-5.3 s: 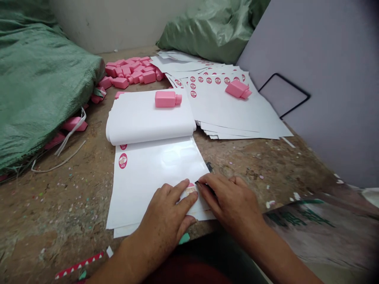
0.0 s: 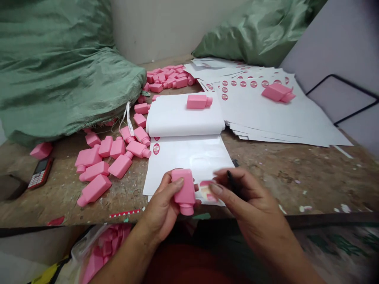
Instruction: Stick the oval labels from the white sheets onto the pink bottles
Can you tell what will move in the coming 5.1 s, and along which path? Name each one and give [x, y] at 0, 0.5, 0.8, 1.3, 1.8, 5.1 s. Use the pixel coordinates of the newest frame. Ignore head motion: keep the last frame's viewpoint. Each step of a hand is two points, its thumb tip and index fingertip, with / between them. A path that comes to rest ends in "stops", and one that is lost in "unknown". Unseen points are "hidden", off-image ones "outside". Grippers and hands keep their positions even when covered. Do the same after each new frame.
black pen-like tool: [233, 184] [213, 186] [211, 186] [210, 186] [216, 189] hidden
pink and cream label: [207, 190] [191, 194] [190, 194] [191, 192] [189, 193] hidden
left hand: [184, 177]/[185, 173] [168, 172]/[181, 170] [168, 172]/[180, 170] [181, 178]/[180, 171] [188, 187]/[181, 172] [128, 225]/[126, 219]
right hand: [211, 183]/[214, 176] [197, 184]/[198, 177] [194, 183]/[197, 177] [194, 183]/[196, 178] [197, 185]/[199, 177] unknown

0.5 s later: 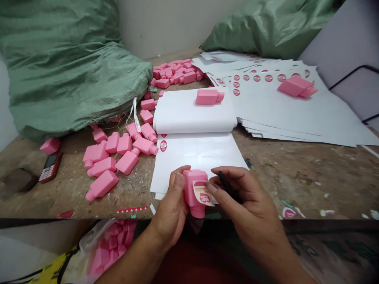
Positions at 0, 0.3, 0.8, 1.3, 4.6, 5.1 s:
left hand: [178, 169]/[191, 168] [178, 169]/[189, 168] [192, 176]/[190, 169] [200, 186]/[191, 170] [133, 220]/[131, 214] [120, 241]/[118, 235]

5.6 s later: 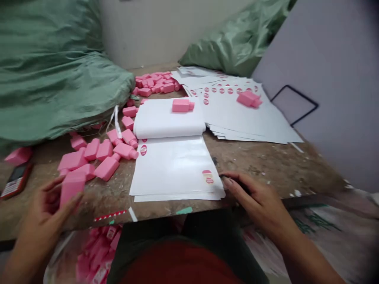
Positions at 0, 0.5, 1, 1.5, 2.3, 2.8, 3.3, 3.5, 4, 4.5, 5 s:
pink bottle: [134, 181] [195, 168] [196, 170] [197, 168] [198, 168] [213, 196] [213, 198] [213, 198] [213, 197] [213, 198] [191, 167]
black pen-like tool: [231, 180] [227, 173] [225, 174] [225, 173] [225, 173] [227, 174] [225, 174] [225, 173] [226, 173] [226, 174] [227, 191]
right hand: [224, 180]/[216, 177] [221, 171]/[218, 172] [220, 170]/[217, 173] [221, 170]/[218, 174] [220, 170]/[217, 174] [220, 170]/[217, 173] [219, 170]/[217, 174] [218, 170]/[217, 173] [219, 170]/[217, 173] [221, 171]/[215, 172] [220, 190]/[208, 178]

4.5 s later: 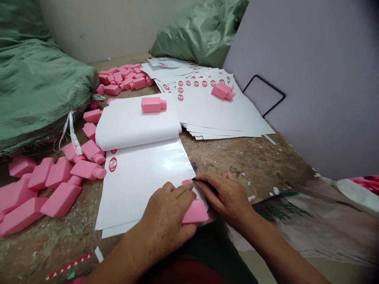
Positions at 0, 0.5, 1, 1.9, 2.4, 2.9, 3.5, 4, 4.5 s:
pink bottle: [194, 212] [166, 182] [165, 195] [158, 213] [156, 213] [157, 223] [96, 274] hidden hidden
pink bottle: [62, 199] [62, 199] [62, 199] [62, 199] [62, 199] [62, 199] [62, 199] [63, 199] [57, 208]
black pen-like tool: [205, 184] [208, 204] [220, 198] [177, 203] [176, 205] [179, 204] [175, 202] [163, 202] [163, 209]
pink and cream label: [188, 183] [186, 189] [193, 218] [142, 232] [147, 227] [144, 232] outside hidden hidden
left hand: [192, 220]/[197, 202] [176, 174]/[172, 169] [172, 187]/[170, 176] [135, 189]/[159, 181] [158, 203]/[159, 183] [170, 228]/[156, 188] [91, 269]/[110, 224] [62, 215]/[56, 198] [29, 221]/[33, 204]
right hand: [200, 181]/[194, 181] [200, 204]/[187, 191] [193, 198]/[197, 198] [162, 203]/[168, 196] [163, 203]/[166, 198] [157, 205]/[164, 188] [152, 208]/[160, 195] [145, 209]/[154, 197] [162, 204]/[159, 204]

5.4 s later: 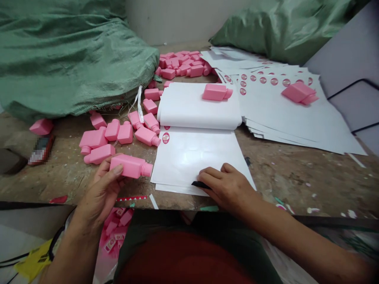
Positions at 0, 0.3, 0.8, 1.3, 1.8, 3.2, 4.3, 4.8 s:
pink bottle: [130, 166] [131, 169] [139, 175] [174, 184] [208, 132] [181, 163] [185, 164] [186, 164]
black pen-like tool: [201, 185] [196, 192] [211, 183] [227, 68] [234, 77] [222, 173] [219, 173] [218, 172]
white label backing sheet: [198, 158] [198, 158] [202, 154] [206, 102] [202, 110] stops
pink bottle: [216, 92] [216, 92] [216, 92] [218, 85] [221, 78] [220, 92] stops
left hand: [123, 163]/[124, 156] [125, 165]/[125, 158] [129, 171]/[131, 160] [178, 187]/[172, 167] [216, 136]/[212, 125] [187, 155]/[186, 148] stops
right hand: [205, 178]/[202, 185] [205, 182]/[197, 186] [228, 173]/[218, 186] [231, 66]/[228, 75] [223, 85]/[226, 84] [215, 171]/[210, 172] [211, 168]/[211, 170] [212, 166]/[211, 170]

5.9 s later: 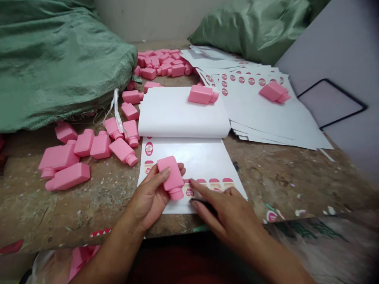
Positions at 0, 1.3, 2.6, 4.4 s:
pink bottle: [171, 177] [188, 200] [188, 219] hidden
black pen-like tool: [204, 205] [215, 190] [226, 190] [203, 187]
pink and cream label: [201, 185] [193, 200] [186, 209] hidden
left hand: [171, 167]/[172, 159] [166, 174]/[179, 170] [201, 228]/[185, 183] [131, 146]/[128, 140]
right hand: [198, 201]/[189, 184] [198, 190]/[202, 182] [203, 192]/[211, 196] [202, 184]/[202, 194]

